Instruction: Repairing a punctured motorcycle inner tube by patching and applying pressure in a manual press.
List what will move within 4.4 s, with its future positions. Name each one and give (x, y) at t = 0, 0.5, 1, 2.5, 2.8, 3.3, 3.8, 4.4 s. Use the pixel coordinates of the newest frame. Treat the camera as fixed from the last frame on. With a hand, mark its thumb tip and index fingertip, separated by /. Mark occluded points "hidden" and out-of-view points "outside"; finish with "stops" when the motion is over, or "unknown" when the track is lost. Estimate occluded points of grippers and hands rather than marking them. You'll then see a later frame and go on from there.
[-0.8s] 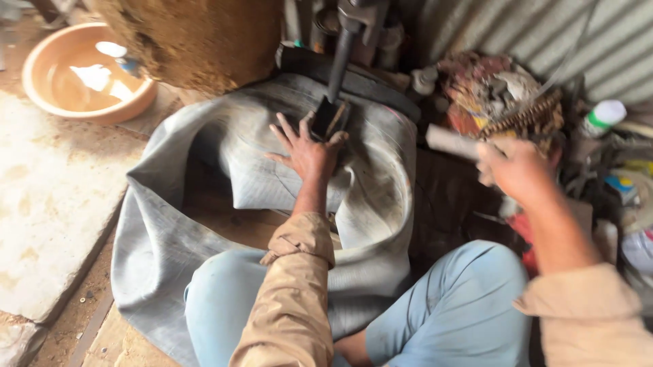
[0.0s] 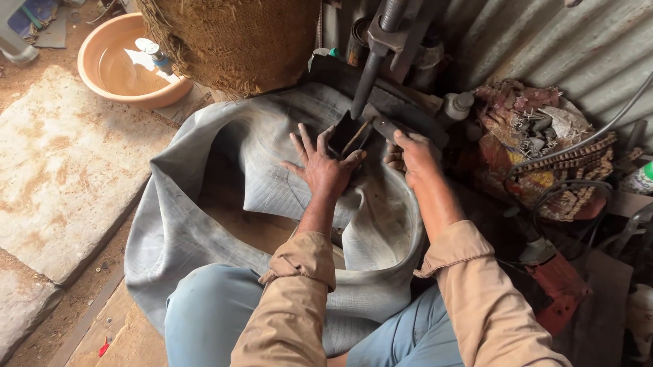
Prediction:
flat metal bar: (386, 126) (357, 130) (354, 132) (348, 130) stops
left hand: (364, 156)/(331, 130) (364, 154)/(330, 130) (362, 156)/(328, 134) (361, 155)/(324, 132) (361, 154)/(322, 132) (297, 117)/(278, 96) (286, 116)/(283, 111) (294, 103)/(287, 107)
right hand: (397, 131)/(392, 139) (376, 131)/(373, 140) (371, 134)/(370, 145) (374, 116)/(384, 116) stops

